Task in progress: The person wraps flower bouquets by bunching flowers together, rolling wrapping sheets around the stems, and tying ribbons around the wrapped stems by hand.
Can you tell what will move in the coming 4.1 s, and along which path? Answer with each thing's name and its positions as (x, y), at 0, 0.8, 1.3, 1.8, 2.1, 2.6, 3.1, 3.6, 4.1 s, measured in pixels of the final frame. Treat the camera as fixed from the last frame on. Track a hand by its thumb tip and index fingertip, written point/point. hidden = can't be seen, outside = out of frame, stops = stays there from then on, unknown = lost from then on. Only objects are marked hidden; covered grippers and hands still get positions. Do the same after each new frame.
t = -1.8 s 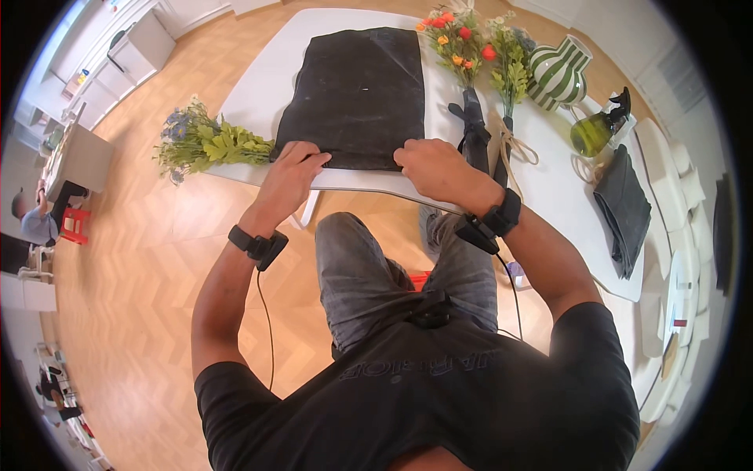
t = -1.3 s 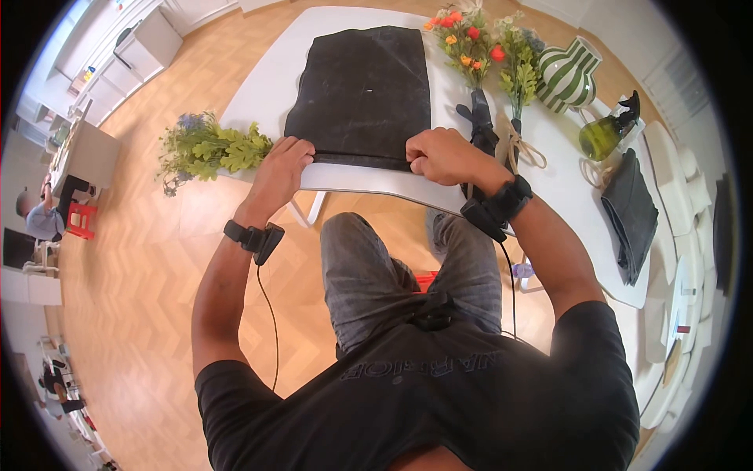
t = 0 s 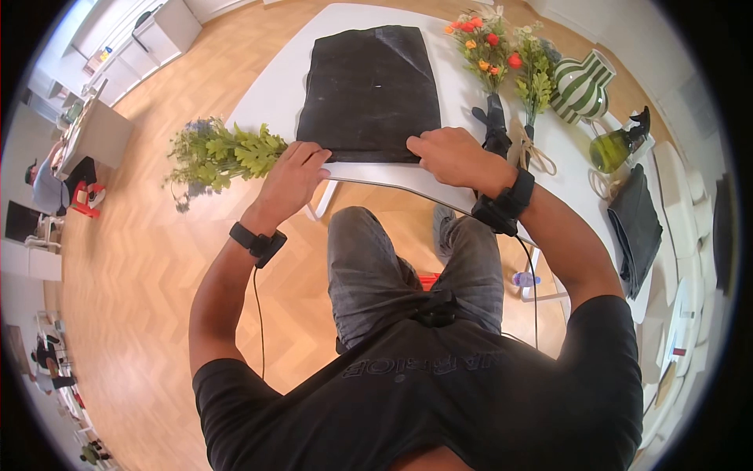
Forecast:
blue flower bouquet with green leaves: (235, 154) (217, 149) outside (210, 31) (222, 37) (281, 87) (293, 145) (287, 156) (327, 146)
black wrapping sheet: (371, 94) (367, 95) (428, 12) (436, 26) (463, 51) (471, 33) (484, 74) (482, 34) outside
left hand: (324, 173)/(328, 156) (313, 146)/(324, 136) outside (351, 0)/outside (373, 14)/outside (382, 7)/(382, 5) (390, 23)/(401, 30) (361, 9)/(365, 11) outside
right hand: (425, 163)/(423, 153) (430, 167)/(430, 156) (527, 33)/(529, 23) (516, 10)/(506, 8) (540, 5)/(528, 17) (565, 2)/outside outside/(559, 6) outside (403, 28)/(382, 41)

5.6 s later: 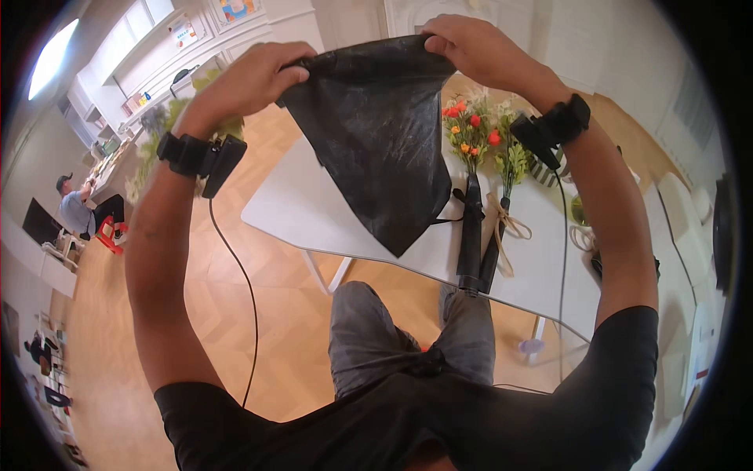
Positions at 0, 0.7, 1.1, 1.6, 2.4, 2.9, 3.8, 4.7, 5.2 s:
blue flower bouquet with green leaves: (177, 118) (207, 52) (225, 52) (263, 186) (265, 215) (266, 220) (267, 191) (249, 180) (223, 164)
black wrapping sheet: (376, 130) (381, 88) (377, 70) (375, 146) (371, 171) (372, 174) (382, 166) (379, 162) (381, 156)
left hand: (303, 71)/(312, 59) (311, 8)/outside (313, 9)/outside (332, 178)/(341, 169) (336, 225)/(343, 217) (338, 226)/(344, 218) (340, 202)/(344, 197) (348, 172)/(350, 165) (333, 151)/(333, 152)
right hand: (431, 45)/(425, 30) outside outside (420, 179)/(420, 170) (421, 222)/(419, 214) (421, 222)/(423, 219) (417, 214)/(418, 208) (419, 169)/(434, 163) (444, 149)/(457, 137)

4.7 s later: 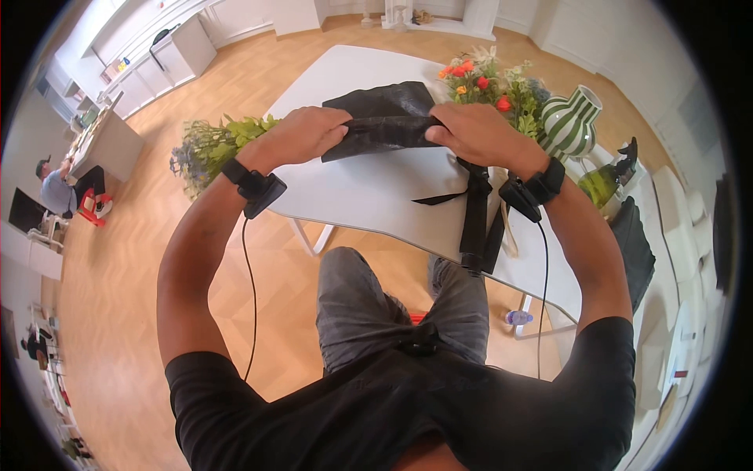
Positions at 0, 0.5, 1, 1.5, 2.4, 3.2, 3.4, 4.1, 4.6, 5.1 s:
blue flower bouquet with green leaves: (224, 144) (191, 127) (202, 125) (210, 124) (199, 143) (231, 104) (219, 112) (228, 121) (218, 146) (218, 127)
black wrapping sheet: (380, 121) (384, 114) (404, 141) (406, 139) (394, 137) (407, 152) (413, 144) (413, 135) (418, 133) (422, 151)
left hand: (342, 131)/(344, 122) (326, 107)/(326, 108) (344, 119)/(346, 108) (369, 111)/(359, 112) (359, 120)/(348, 121) (385, 110)/(377, 96) (388, 103)/(380, 88) (365, 110)/(355, 97) (360, 135)/(351, 134) (364, 119)/(356, 102)
right hand: (428, 132)/(445, 126) (460, 112)/(475, 100) (450, 116)/(469, 115) (436, 117)/(457, 108) (440, 116)/(462, 101) (415, 113)/(440, 103) (430, 111)/(455, 97) (435, 118)/(460, 104) (461, 125)/(486, 113) (460, 128)/(482, 122)

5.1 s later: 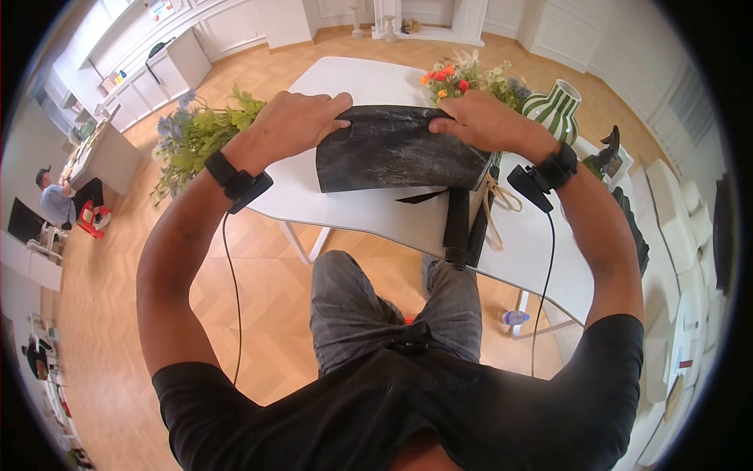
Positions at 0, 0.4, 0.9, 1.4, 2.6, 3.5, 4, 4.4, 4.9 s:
blue flower bouquet with green leaves: (212, 133) (209, 139) (203, 115) (233, 112) (241, 125) (212, 95) (239, 111) (227, 105) (236, 80)
black wrapping sheet: (398, 150) (397, 136) (383, 117) (375, 132) (365, 131) (354, 130) (366, 163) (296, 241) (316, 236)
left hand: (342, 122)/(334, 107) (342, 135)/(331, 126) (331, 121)/(324, 110) (337, 127)/(327, 120) (320, 118)/(336, 123) (287, 113)/(290, 96) (327, 167)/(326, 146) (299, 140)/(322, 128) (314, 120)/(337, 115)
right hand: (433, 125)/(455, 120) (443, 127)/(464, 113) (438, 124)/(454, 115) (427, 141)/(442, 136) (402, 150)/(406, 147) (453, 155)/(398, 158) (402, 237)/(391, 211) (389, 319)/(359, 305) (388, 159)/(382, 171)

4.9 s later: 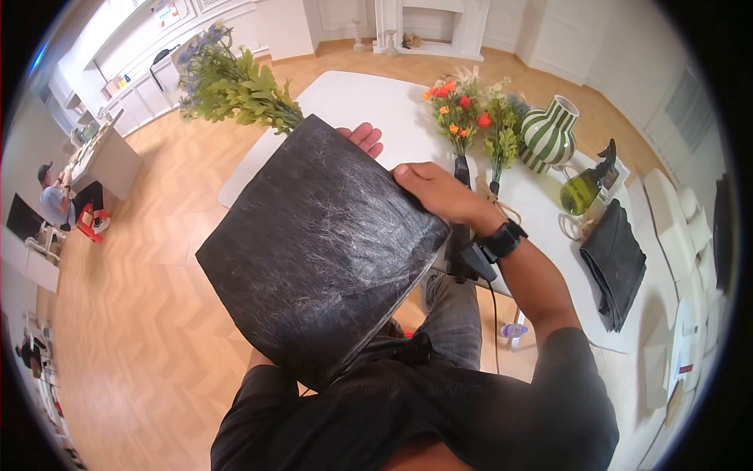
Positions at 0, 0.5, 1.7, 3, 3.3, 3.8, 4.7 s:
blue flower bouquet with green leaves: (249, 91) (283, 92) (287, 79) (310, 64) (310, 67) (317, 69) (263, 59)
black wrapping sheet: (324, 247) (327, 251) (326, 246) (319, 225) (328, 223) (330, 233) (342, 199)
left hand: (324, 134)/(346, 130) (341, 142)/(365, 143) (300, 180)/(327, 173) (339, 145)/(368, 146) (338, 139)/(366, 138) (335, 137)/(358, 133) (313, 136)/(327, 130)
right hand: (396, 173)/(388, 185) (394, 191)/(381, 212) (391, 202)/(373, 224) (396, 215)/(373, 229) (404, 215)/(374, 225) (402, 213)/(378, 228) (404, 264)/(403, 208)

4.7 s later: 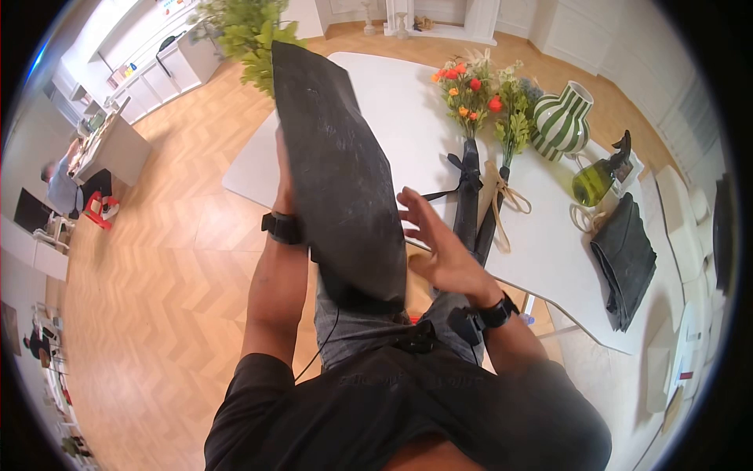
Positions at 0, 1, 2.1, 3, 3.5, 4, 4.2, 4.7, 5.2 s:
blue flower bouquet with green leaves: (256, 41) (245, 63) (297, 53) (273, 95) (237, 107) (247, 97) (236, 90) (255, 86) (264, 91)
black wrapping sheet: (341, 183) (296, 221) (458, 183) (348, 221) (384, 128) (334, 225) (331, 226) (349, 218) (371, 197)
left hand: (311, 117)/(326, 111) (298, 134)/(305, 120) (348, 125)/(364, 108) (316, 143)/(342, 132) (294, 123)/(301, 115) (298, 139)/(311, 126) (285, 131)/(305, 119) (320, 129)/(329, 119) (328, 127)/(349, 118)
right hand: (404, 252)/(405, 193) (395, 292)/(374, 288) (409, 206)/(400, 242) (399, 201)/(390, 221) (439, 224)/(425, 199) (435, 269)/(415, 269) (453, 248)/(441, 242) (395, 203)/(417, 205) (407, 190)/(428, 193)

